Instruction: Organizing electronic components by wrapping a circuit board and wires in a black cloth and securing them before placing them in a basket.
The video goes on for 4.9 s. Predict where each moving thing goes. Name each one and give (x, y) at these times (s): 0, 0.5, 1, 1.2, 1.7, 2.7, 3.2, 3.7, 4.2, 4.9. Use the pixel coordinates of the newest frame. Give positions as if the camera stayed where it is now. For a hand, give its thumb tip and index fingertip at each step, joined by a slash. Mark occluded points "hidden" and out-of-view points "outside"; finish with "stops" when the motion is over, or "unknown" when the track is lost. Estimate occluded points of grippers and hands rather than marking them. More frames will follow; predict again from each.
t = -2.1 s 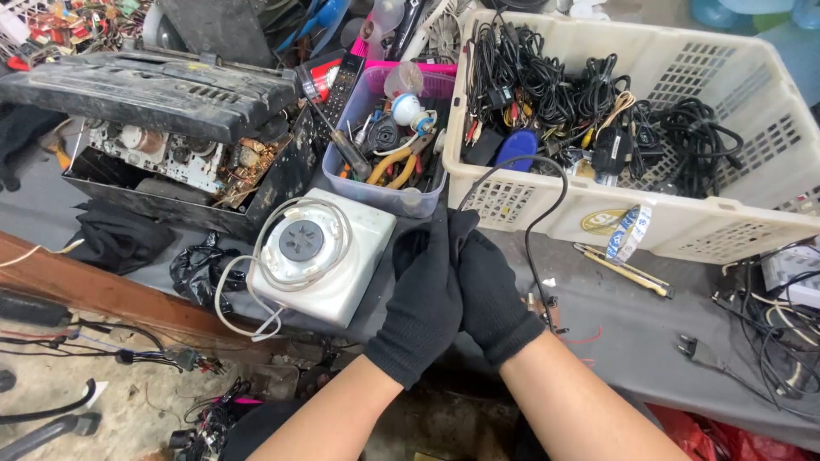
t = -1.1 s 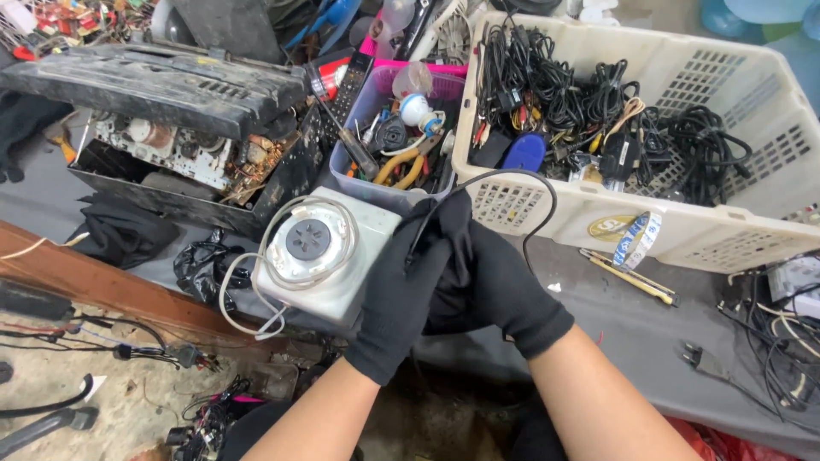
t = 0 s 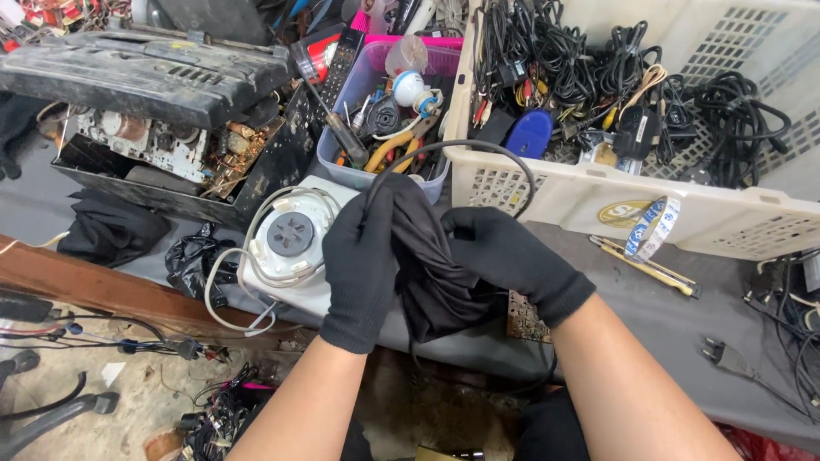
black cloth: (433, 269) (442, 270) (441, 254) (455, 254) (437, 272) (432, 240) (437, 241) (456, 220) (449, 268) (432, 255)
small circuit board with black cable: (515, 159) (518, 152) (537, 154) (540, 146) (551, 156) (566, 160) (567, 162) (571, 158) (545, 161) (555, 162)
left hand: (383, 194)/(387, 194) (391, 182)/(391, 182) (416, 176)/(409, 174) (425, 173)/(401, 169) (415, 223)/(415, 181) (457, 282)/(450, 217) (454, 289)/(462, 223) (457, 282)/(458, 229) (411, 246)/(408, 202) (414, 252)/(401, 214)
right hand: (446, 239)/(426, 238) (450, 249)/(435, 258) (438, 279)/(427, 263) (439, 278)/(429, 263) (408, 282)/(405, 269) (423, 238)/(415, 242) (454, 212)/(438, 228) (484, 192)/(440, 201) (443, 233)/(451, 199) (448, 228)/(453, 223)

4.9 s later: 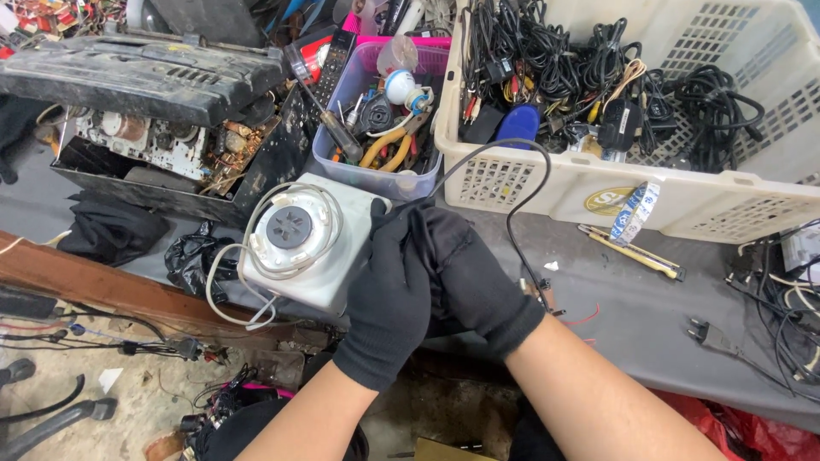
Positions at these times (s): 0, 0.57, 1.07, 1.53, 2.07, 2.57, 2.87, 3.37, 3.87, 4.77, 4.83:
black cloth: (429, 243) (442, 232) (433, 228) (452, 223) (450, 225) (451, 224) (451, 245) (442, 260) (443, 250) (456, 227) (456, 227)
small circuit board with black cable: (543, 151) (560, 154) (553, 145) (552, 146) (553, 150) (549, 151) (540, 155) (538, 152) (545, 151) (556, 144) (556, 145)
left hand: (411, 242)/(398, 206) (416, 258)/(410, 252) (436, 262)/(431, 271) (454, 267)/(443, 285) (461, 284)/(445, 304) (456, 287)/(441, 307) (415, 249)/(409, 241) (416, 231)/(407, 219) (421, 253)/(413, 234) (466, 279)/(459, 294) (468, 281)/(460, 297)
right hand: (443, 217)/(448, 212) (444, 209)/(450, 221) (454, 206)/(463, 228) (473, 202)/(444, 215) (445, 238)/(452, 204) (437, 246)/(440, 197) (427, 267)/(427, 207) (426, 272)/(423, 212) (431, 235)/(451, 211) (454, 233)/(453, 209) (459, 231)/(459, 208)

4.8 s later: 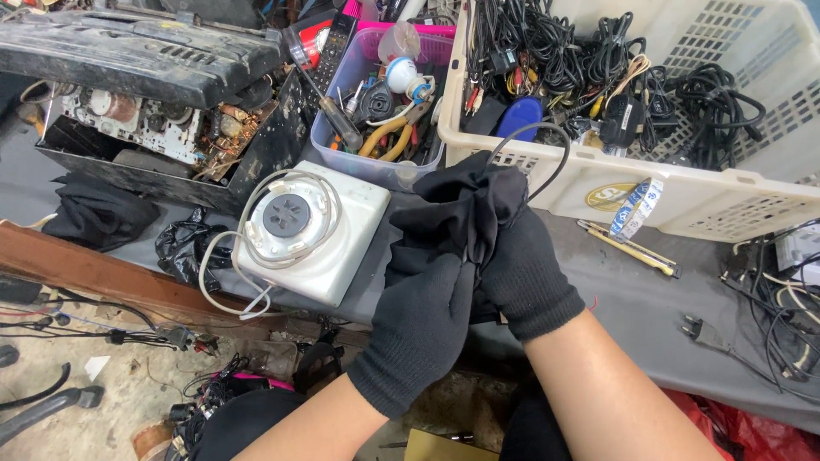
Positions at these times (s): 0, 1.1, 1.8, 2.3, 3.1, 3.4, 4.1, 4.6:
black cloth: (455, 218) (438, 254) (444, 247) (453, 250) (444, 233) (457, 232) (470, 228) (477, 235)
small circuit board with black cable: (561, 134) (533, 139) (546, 143) (545, 162) (574, 148) (584, 134) (576, 143) (490, 220)
left hand: (468, 272)/(459, 288) (409, 205)/(393, 187) (410, 211)/(412, 176) (404, 219)/(403, 174) (429, 234)/(426, 234) (451, 235)/(442, 254) (461, 260)/(447, 274) (445, 300)/(423, 317)
right hand: (459, 221)/(458, 198) (469, 172)/(431, 210) (457, 179)/(436, 168) (464, 211)/(432, 197) (447, 167)/(435, 180) (470, 160)/(460, 173) (509, 165)/(480, 180) (525, 168)/(503, 163)

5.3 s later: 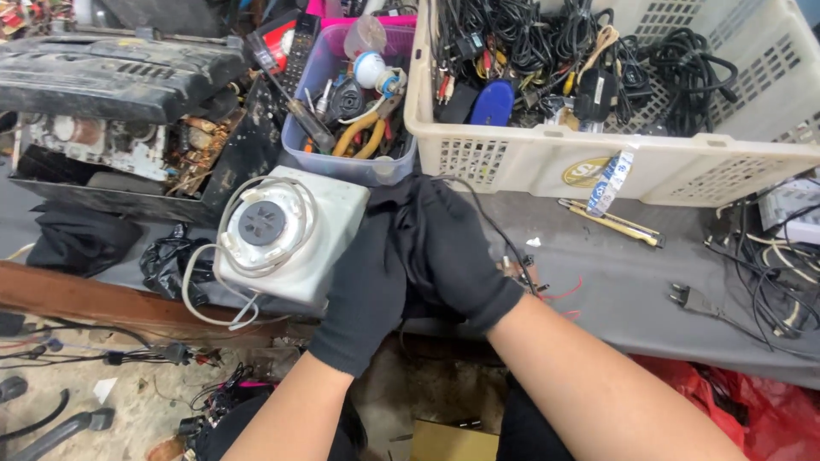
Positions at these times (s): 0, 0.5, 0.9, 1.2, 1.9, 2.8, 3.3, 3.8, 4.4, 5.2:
black cloth: (413, 237) (441, 240) (426, 246) (413, 267) (469, 200) (452, 281) (465, 269) (461, 259) (450, 266) (460, 256)
small circuit board with black cable: (493, 228) (432, 206) (402, 215) (380, 196) (506, 290) (531, 327) (532, 305) (517, 297) (515, 292) (520, 289)
left hand: (390, 237)/(389, 198) (418, 240)/(416, 246) (409, 251)/(389, 215) (371, 228)/(361, 218) (369, 213)/(364, 194) (403, 238)/(388, 285) (370, 236)/(355, 303) (370, 232)/(370, 234) (400, 254)/(394, 284) (319, 272)/(342, 297)
right hand: (421, 184)/(398, 184) (447, 172)/(435, 182) (427, 177)/(406, 177) (395, 255)/(377, 216) (538, 142)/(504, 122) (412, 250)/(404, 240) (473, 216)/(471, 217) (442, 195)/(438, 199) (424, 239)/(426, 244) (439, 218)/(427, 212)

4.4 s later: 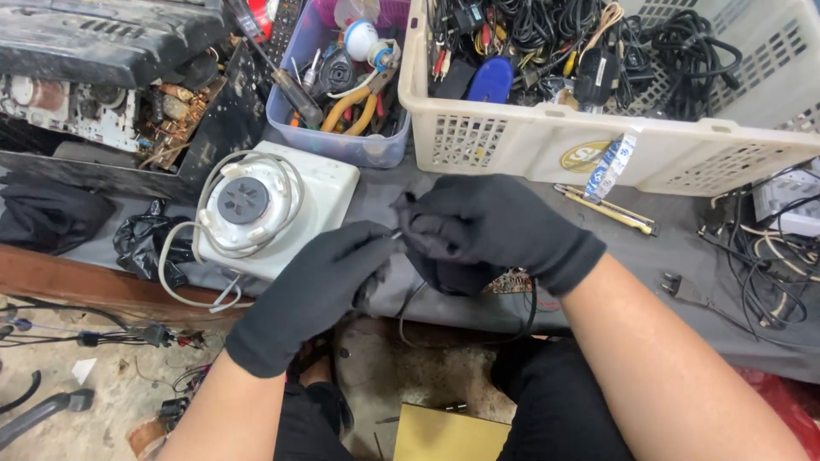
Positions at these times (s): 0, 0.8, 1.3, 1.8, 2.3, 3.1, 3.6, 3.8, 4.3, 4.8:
black cloth: (446, 254) (457, 243) (468, 233) (459, 259) (471, 241) (468, 249) (489, 237) (493, 229) (457, 246) (460, 226)
small circuit board with black cable: (512, 282) (518, 278) (524, 276) (521, 281) (407, 201) (525, 267) (396, 199) (379, 194) (402, 217) (377, 199)
left hand: (394, 240)/(386, 270) (307, 256)/(332, 283) (369, 266)/(373, 265) (414, 204)/(401, 248) (369, 209)/(366, 247) (417, 212)/(409, 244) (349, 197)/(352, 231) (297, 212)/(312, 208) (402, 218)/(408, 243) (308, 202)/(300, 267)
right hand: (419, 224)/(421, 229) (435, 203)/(423, 196) (465, 172)/(464, 175) (412, 210)/(409, 208) (463, 187)/(464, 177) (423, 196)/(413, 193) (458, 176)/(454, 172) (469, 168)/(464, 166) (422, 207)/(418, 198) (454, 176)/(450, 168)

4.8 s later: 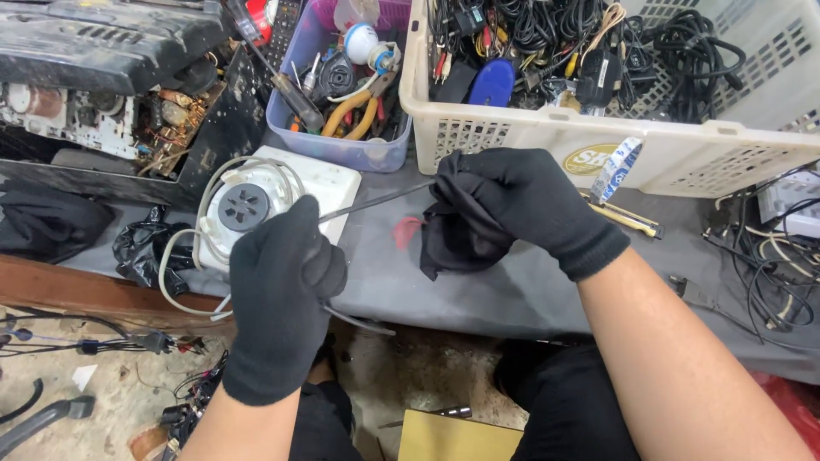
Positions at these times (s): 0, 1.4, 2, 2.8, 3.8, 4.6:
black cloth: (461, 228) (494, 230) (562, 286) (510, 217) (484, 228) (517, 192)
small circuit board with black cable: (378, 201) (353, 97) (338, 99) (398, 198) (424, 212) (426, 213)
left hand: (307, 205)/(300, 272) (219, 182)/(269, 201) (205, 191)/(255, 198) (394, 202)/(363, 184) (407, 208)/(410, 221) (405, 208)/(410, 232)
right hand: (456, 177)/(451, 168) (509, 203)/(517, 239) (562, 261)/(597, 273) (415, 221)/(402, 200) (487, 170)/(475, 162) (597, 109)/(570, 110)

